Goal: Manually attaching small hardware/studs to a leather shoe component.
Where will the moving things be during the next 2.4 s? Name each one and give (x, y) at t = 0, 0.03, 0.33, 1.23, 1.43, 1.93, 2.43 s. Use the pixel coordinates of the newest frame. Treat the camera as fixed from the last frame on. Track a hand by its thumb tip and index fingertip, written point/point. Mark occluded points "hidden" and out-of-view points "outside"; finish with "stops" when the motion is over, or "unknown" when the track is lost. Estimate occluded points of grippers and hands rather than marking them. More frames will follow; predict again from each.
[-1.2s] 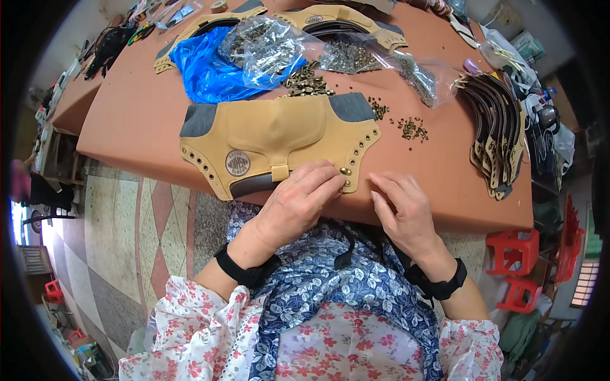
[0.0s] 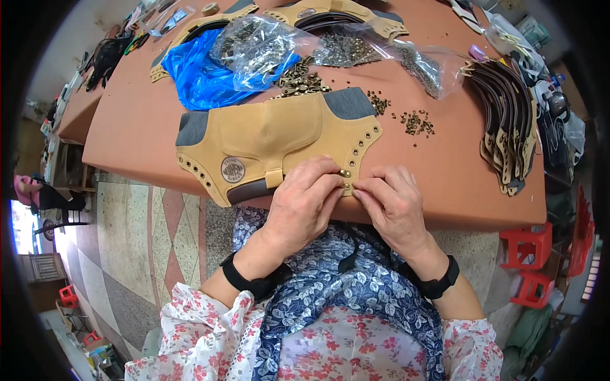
small brass lace hook: hidden hidden (341, 183) (346, 182) (350, 183) (350, 188) (355, 185)
right hand: (357, 193)/(359, 185) (357, 192)/(360, 184) (361, 191)/(360, 179) (364, 177)/(363, 163) (357, 175)/(366, 166) (359, 178)/(369, 164) (358, 185)/(371, 165)

